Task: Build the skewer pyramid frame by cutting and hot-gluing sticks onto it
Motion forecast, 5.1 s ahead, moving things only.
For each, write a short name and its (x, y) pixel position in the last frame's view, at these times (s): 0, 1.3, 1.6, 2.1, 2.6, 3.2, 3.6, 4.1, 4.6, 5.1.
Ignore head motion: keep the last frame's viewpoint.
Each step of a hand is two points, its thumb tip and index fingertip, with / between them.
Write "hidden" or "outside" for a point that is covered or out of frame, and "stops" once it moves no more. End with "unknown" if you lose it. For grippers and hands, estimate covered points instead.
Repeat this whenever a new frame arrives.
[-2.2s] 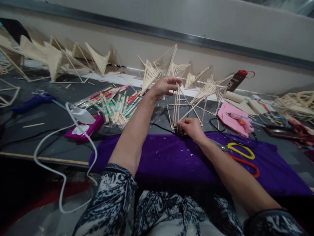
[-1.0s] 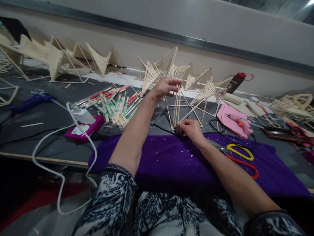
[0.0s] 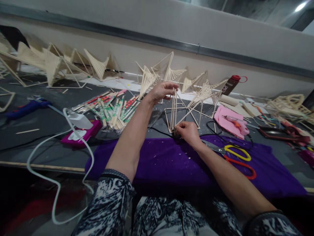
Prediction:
wooden skewer stick: (176, 109) (176, 110) (176, 110) (189, 104) (189, 154) (205, 148) (202, 157) (202, 160) (203, 160) (205, 149)
scissors with red and yellow handles: (230, 156) (230, 156) (230, 156) (230, 156) (230, 156) (230, 156) (225, 152) (245, 144) (293, 128) (264, 154)
left hand: (175, 94)/(179, 88) (175, 94)/(179, 88) (175, 94)/(179, 87) (183, 80)/(184, 77) (216, 137)/(211, 138) (218, 137)/(214, 136) (219, 151)/(214, 150) (218, 157)/(215, 156) (222, 157)/(216, 156) (218, 139)/(213, 138)
right hand: (177, 127)/(176, 130) (176, 127)/(176, 131) (177, 128)/(176, 131) (199, 127)/(198, 129) (224, 139)/(220, 141) (241, 141)/(231, 141) (238, 151)/(233, 149) (260, 146)/(258, 143) (284, 141)/(275, 128) (260, 171)/(263, 143)

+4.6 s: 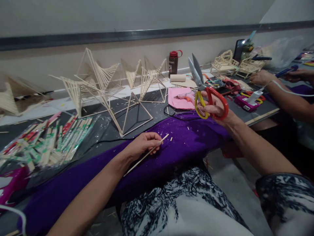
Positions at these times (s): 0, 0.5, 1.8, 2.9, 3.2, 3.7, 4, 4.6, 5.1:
wooden skewer stick: (146, 155) (141, 146) (135, 145) (136, 139) (137, 138) (138, 140) (138, 140) (136, 140) (134, 139)
scissors with red and yellow handles: (205, 92) (191, 125) (165, 139) (165, 136) (165, 138) (166, 137) (165, 136) stops
left hand: (163, 144)/(160, 144) (149, 131)/(148, 131) (143, 137)/(145, 132) (146, 131)/(146, 130) (148, 132)/(148, 134) (150, 133)/(150, 135) (151, 136)/(147, 134) (147, 134)/(147, 136) (144, 132)/(146, 136)
right hand: (200, 107)/(198, 97) (189, 141)/(186, 117) (164, 157)/(159, 133) (160, 149)/(157, 128) (158, 152)/(153, 127) (164, 141)/(155, 130) (163, 140)/(155, 129) (157, 150)/(153, 128) (155, 151)/(151, 129)

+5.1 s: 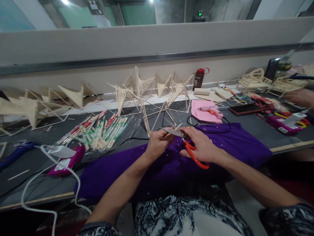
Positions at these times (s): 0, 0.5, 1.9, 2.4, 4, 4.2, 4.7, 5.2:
wooden skewer stick: (166, 138) (167, 138) (144, 132) (150, 136) (180, 130) (175, 136) (177, 140) (177, 139)
scissors with red and yellow handles: (186, 142) (188, 143) (206, 140) stops
left hand: (176, 133)/(175, 137) (176, 134)/(176, 139) (138, 111)/(143, 112) (144, 115)/(148, 115) (181, 154)/(181, 155) (181, 145)/(180, 148) (183, 143)/(184, 148) (183, 142)/(184, 146)
right hand: (182, 153)/(179, 132) (182, 153)/(179, 131) (213, 144)/(202, 135) (162, 149)/(149, 151) (180, 123)/(180, 126) (174, 129)/(175, 131) (224, 112)/(222, 113) (217, 111)/(221, 115)

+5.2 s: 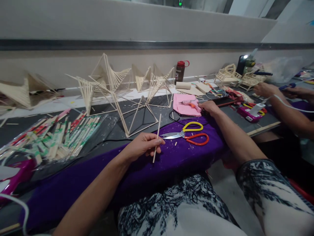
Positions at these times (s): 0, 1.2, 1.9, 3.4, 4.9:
wooden skewer stick: (157, 138) (156, 139) (85, 92) (103, 90) (103, 89)
pink hot glue gun: (193, 105) outside (142, 102) (128, 94) (126, 95)
left hand: (163, 141)/(164, 145) (164, 142)/(165, 146) (92, 95)/(104, 97) (109, 95)/(115, 95) (111, 96)/(116, 96)
right hand: (197, 106)/(201, 109) (254, 5)/(236, 23) (148, 110)/(148, 112) (128, 102)/(131, 103) (127, 102)/(130, 104)

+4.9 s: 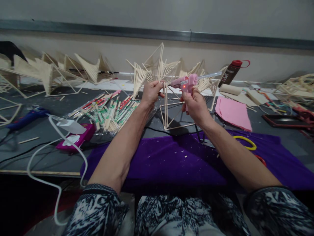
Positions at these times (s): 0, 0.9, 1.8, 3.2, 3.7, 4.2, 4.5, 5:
wooden skewer stick: (159, 75) (159, 75) (160, 76) (158, 96) (154, 90) (159, 98) stops
pink hot glue gun: (187, 85) (186, 85) (202, 104) (201, 127) stops
left hand: (164, 83)/(167, 84) (164, 83)/(167, 86) (163, 85)/(166, 87) (162, 92)/(164, 91) (159, 95)/(161, 95) (161, 97)/(163, 99) stops
right hand: (183, 92)/(183, 95) (183, 93)/(183, 96) (202, 117)/(197, 116) (203, 138)/(198, 137) (202, 138)/(196, 136) (205, 138)/(199, 138) stops

